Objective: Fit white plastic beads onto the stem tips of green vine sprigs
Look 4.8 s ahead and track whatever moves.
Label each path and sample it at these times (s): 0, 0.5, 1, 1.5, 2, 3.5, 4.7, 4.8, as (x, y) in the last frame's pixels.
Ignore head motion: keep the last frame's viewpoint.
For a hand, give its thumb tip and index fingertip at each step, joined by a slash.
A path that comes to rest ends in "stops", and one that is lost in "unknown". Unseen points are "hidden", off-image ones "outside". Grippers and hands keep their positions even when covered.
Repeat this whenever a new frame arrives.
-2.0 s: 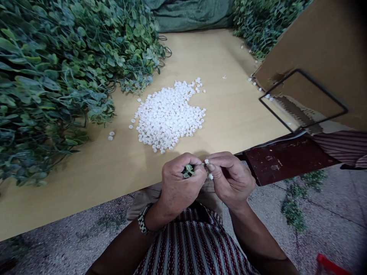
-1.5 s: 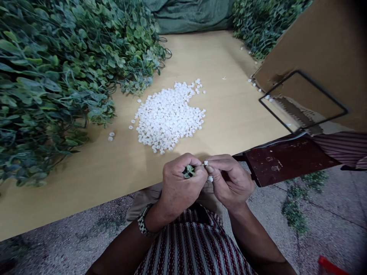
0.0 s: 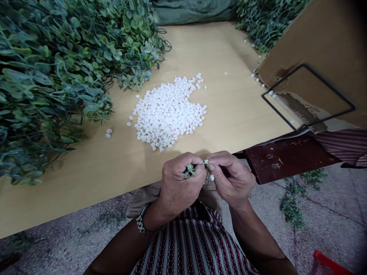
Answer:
green vine sprig: (194, 170) (194, 171) (194, 170) (195, 171) (196, 170) (195, 169) (192, 160) (192, 162)
left hand: (197, 166)/(203, 173) (199, 164)/(203, 173) (195, 164)/(203, 172) (195, 164)/(202, 170) (198, 162)/(203, 168) (200, 170)/(201, 172) (190, 156)/(188, 155) (188, 155)/(188, 157)
right hand: (209, 164)/(206, 165) (206, 164)/(204, 166) (205, 163)/(203, 164) (204, 164)/(202, 164) (208, 160)/(207, 160) (207, 171)/(203, 170) (208, 106)/(205, 112) (210, 105)/(207, 110)

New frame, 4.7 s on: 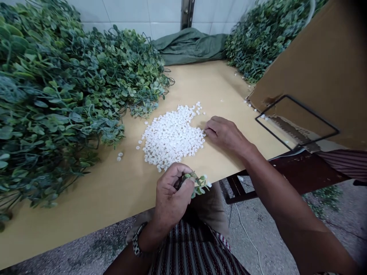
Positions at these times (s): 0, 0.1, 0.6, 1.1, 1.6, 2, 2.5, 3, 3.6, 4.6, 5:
green vine sprig: (196, 184) (196, 186) (200, 190) (199, 193) (198, 188) (197, 191) (199, 193) (198, 191) (199, 192) (200, 192) (202, 194)
white plastic bead: hidden hidden (205, 177) (206, 182) (209, 183) (204, 183) (205, 183) (203, 182) stops
left hand: (193, 180)/(192, 179) (192, 180)/(192, 181) (197, 184)/(201, 184) (198, 186)/(203, 186) (202, 189)/(198, 177) (199, 190)/(201, 189) (196, 188)/(201, 192) (196, 186)/(202, 191) (196, 187)/(202, 191) (194, 185)/(200, 189) (194, 184)/(201, 189)
right hand: (208, 131)/(205, 136) (210, 130)/(207, 135) (206, 178)/(208, 182) (207, 183)/(209, 186) (210, 184)/(212, 188) (207, 183)/(207, 187) (206, 184)/(208, 186) (204, 184)/(206, 186) stops

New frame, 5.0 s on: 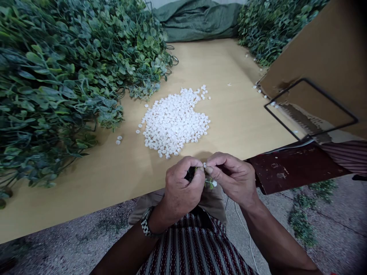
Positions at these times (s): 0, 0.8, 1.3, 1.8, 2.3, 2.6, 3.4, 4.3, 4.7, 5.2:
green vine sprig: (204, 178) (211, 205) hidden hidden hidden hidden hidden hidden hidden hidden
green vine sprig: hidden hidden hidden (89, 112) (97, 90) (116, 131) (183, 172) (183, 185) (171, 184) (170, 193)
left hand: (196, 168)/(203, 172) (206, 196)/(207, 203) unknown
right hand: (206, 169)/(207, 169) (209, 193)/(216, 199) (194, 162)/(193, 166) (82, 97)/(89, 97) (109, 84)/(122, 87) (144, 142)/(137, 148) (191, 179)/(187, 168) (178, 190)/(178, 195) (179, 183)/(185, 187) (174, 192)/(188, 198)

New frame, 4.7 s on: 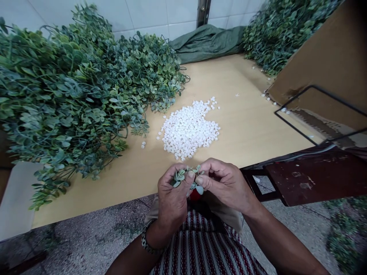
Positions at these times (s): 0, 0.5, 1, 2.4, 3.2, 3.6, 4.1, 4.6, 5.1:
green vine sprig: (188, 178) (188, 185) (168, 175) (191, 184) (193, 184) stops
left hand: (199, 170)/(192, 175) (198, 181)/(193, 180) (176, 166)/(174, 170) (206, 175)/(197, 183) (210, 181)/(200, 185) (210, 180)/(200, 186) (208, 177)/(201, 186) (207, 176)/(200, 183) (211, 180)/(201, 182)
right hand: (195, 178)/(200, 182) (191, 184)/(203, 192) (194, 157)/(190, 160) (202, 172)/(203, 176) (204, 174)/(205, 178) (205, 175)/(207, 179) (205, 175)/(208, 180) (205, 176)/(205, 179) (206, 179)/(204, 181)

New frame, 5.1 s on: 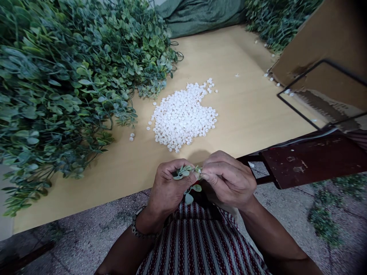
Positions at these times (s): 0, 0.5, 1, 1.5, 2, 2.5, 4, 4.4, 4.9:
green vine sprig: (189, 179) (191, 179) (192, 179) (193, 177) (199, 189) (189, 179) (187, 166) (195, 163) (198, 162)
white plastic bead: hidden hidden hidden hidden hidden (198, 178) (194, 178) (204, 174) (212, 174)
white plastic bead: hidden hidden hidden hidden hidden hidden (209, 129) (203, 148) (204, 148)
left hand: (207, 175)/(196, 176) (209, 175)/(198, 179) (206, 177)/(196, 181) (206, 176)/(198, 180) (205, 173)/(205, 184) (195, 169)/(191, 170) (190, 155)/(189, 159) (195, 155)/(195, 157) (196, 154)/(199, 157)
right hand: (201, 174)/(199, 176) (202, 174)/(201, 177) (205, 170)/(203, 174) (208, 172)/(205, 171) (209, 177)/(207, 183) (209, 137)/(205, 140) (213, 130)/(211, 133) (205, 147)/(206, 152) (206, 147)/(206, 152)

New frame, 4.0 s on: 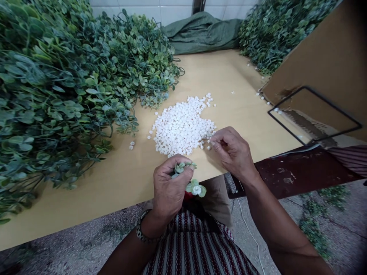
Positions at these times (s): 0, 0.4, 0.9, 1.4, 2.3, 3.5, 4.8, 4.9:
green vine sprig: (189, 178) (197, 175) (200, 174) (202, 174) (203, 174) (208, 187) (213, 184) (213, 184)
white plastic bead: (197, 190) (207, 187) (214, 187) (219, 186) (215, 183) (216, 199) (221, 195) (221, 196)
white plastic bead: (210, 141) (206, 160) (206, 160) (204, 160) (205, 159) (218, 189) (223, 188) (224, 188)
white plastic bead: hidden hidden hidden hidden hidden (214, 148) (215, 164) (214, 166)
left hand: (193, 167)/(191, 171) (197, 167)/(198, 169) (198, 166)/(201, 169) (198, 165)/(201, 168) (202, 163)/(204, 169) (205, 170)/(208, 180) (211, 170)/(215, 176) (212, 170)/(215, 176)
right hand: (214, 143)/(212, 145) (208, 160)/(208, 164) (208, 160)/(208, 164) (207, 160)/(208, 164) (207, 162)/(208, 165) (221, 150)/(215, 150) (215, 165)/(213, 168) (216, 166)/(213, 169)

